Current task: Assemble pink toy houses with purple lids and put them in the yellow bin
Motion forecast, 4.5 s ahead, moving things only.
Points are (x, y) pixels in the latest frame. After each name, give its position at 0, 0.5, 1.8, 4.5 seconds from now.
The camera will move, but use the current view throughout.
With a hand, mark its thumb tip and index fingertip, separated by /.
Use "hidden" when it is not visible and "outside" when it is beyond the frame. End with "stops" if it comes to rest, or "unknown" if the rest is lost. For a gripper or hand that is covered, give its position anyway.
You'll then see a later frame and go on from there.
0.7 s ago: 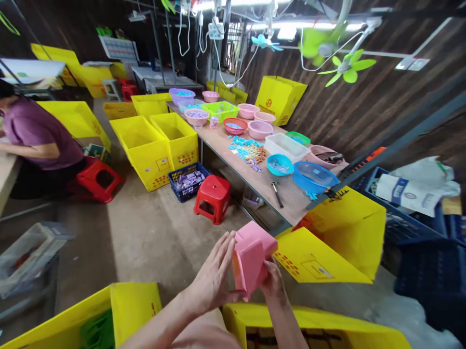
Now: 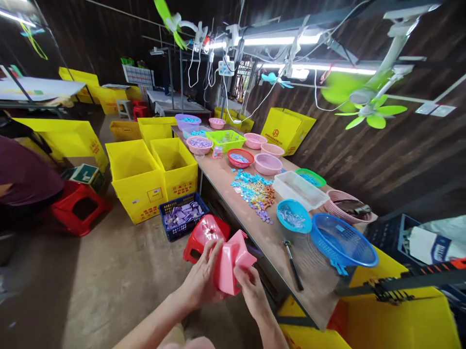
pink toy house half with ribbed wall: (225, 269) (220, 202) (249, 192) hidden
pink toy house half with ribbed wall: (242, 252) (240, 214) (262, 204) (262, 204)
left hand: (227, 291)/(220, 238) (212, 192)/(224, 198) (255, 183)/(255, 183) (311, 311)/(302, 309)
right hand: (235, 266)/(231, 267) (243, 216)/(233, 211) (250, 179)/(246, 180) outside

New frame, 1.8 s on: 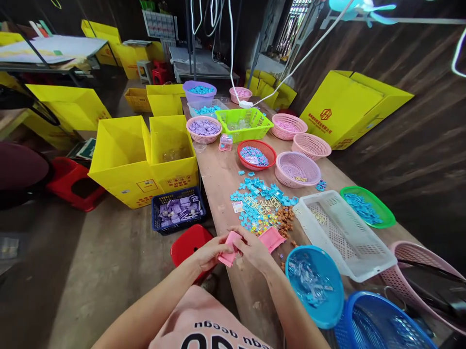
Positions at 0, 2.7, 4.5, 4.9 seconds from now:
left hand: (236, 254)/(240, 244) outside unknown
right hand: (233, 236)/(226, 231) outside unknown

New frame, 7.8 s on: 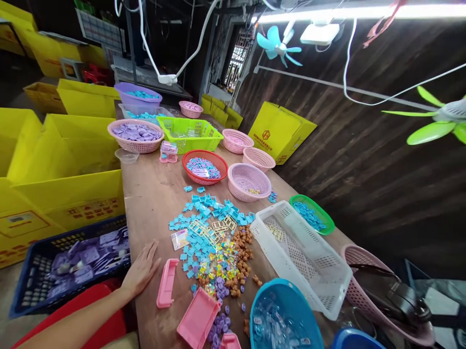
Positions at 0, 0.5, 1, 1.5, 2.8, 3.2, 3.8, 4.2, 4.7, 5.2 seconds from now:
pink toy house half with ribbed wall: (167, 283) (167, 283) (170, 283) (153, 260) hidden hidden (163, 260) (169, 264) (170, 268) (172, 273)
pink toy house half with recesses: hidden hidden outside (163, 301) (168, 272) (170, 270) (170, 271) (173, 276) (175, 280) (177, 287)
left hand: (160, 258)/(160, 242) (156, 270)/(161, 249) (173, 301)/(178, 252) (145, 276)/(164, 232) unknown

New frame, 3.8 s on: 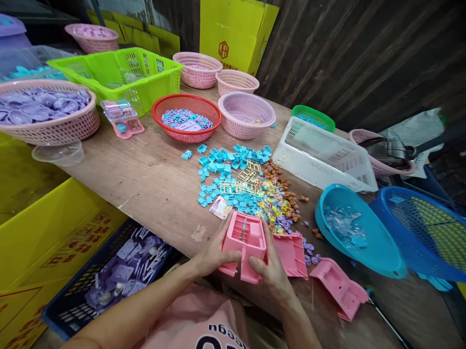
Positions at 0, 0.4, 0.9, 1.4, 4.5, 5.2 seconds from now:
pink toy house half with ribbed wall: (233, 243) (242, 243) (247, 245) (252, 248) (265, 247) (210, 240)
pink toy house half with recesses: (253, 249) (261, 250) (267, 253) (273, 256) (259, 276) (215, 238)
small black-handled hammer: (388, 323) (388, 323) (388, 323) (388, 323) (388, 323) (363, 296)
right hand: (251, 256)/(261, 218) (261, 254)/(268, 220) (269, 254)/(271, 220) (274, 256)/(266, 226) (290, 299)/(302, 243) (378, 310)/(362, 299)

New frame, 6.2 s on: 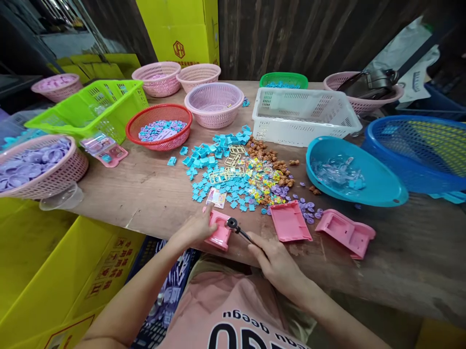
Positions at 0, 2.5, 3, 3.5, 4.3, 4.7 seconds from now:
pink toy house half with ribbed wall: (218, 231) (186, 208) (175, 206) stops
pink toy house half with ribbed wall: (290, 221) (290, 221) (290, 218) (226, 225) (245, 230) (258, 234)
pink toy house half with recesses: (221, 227) (182, 217) (175, 216) stops
pink toy house half with recesses: (345, 233) (345, 233) (345, 233) (352, 233) (321, 239) (278, 239)
small black-handled hammer: (251, 241) (420, 289) (422, 285) stops
left hand: (216, 224)/(213, 204) (174, 211)/(181, 209) (207, 231)/(171, 203) (227, 232)/(224, 227) unknown
right hand: (252, 247)/(242, 236) (381, 237)/(393, 235) (294, 240)/(283, 240) (308, 226)/(310, 209) (324, 256)/(323, 219) (270, 268)/(286, 213)

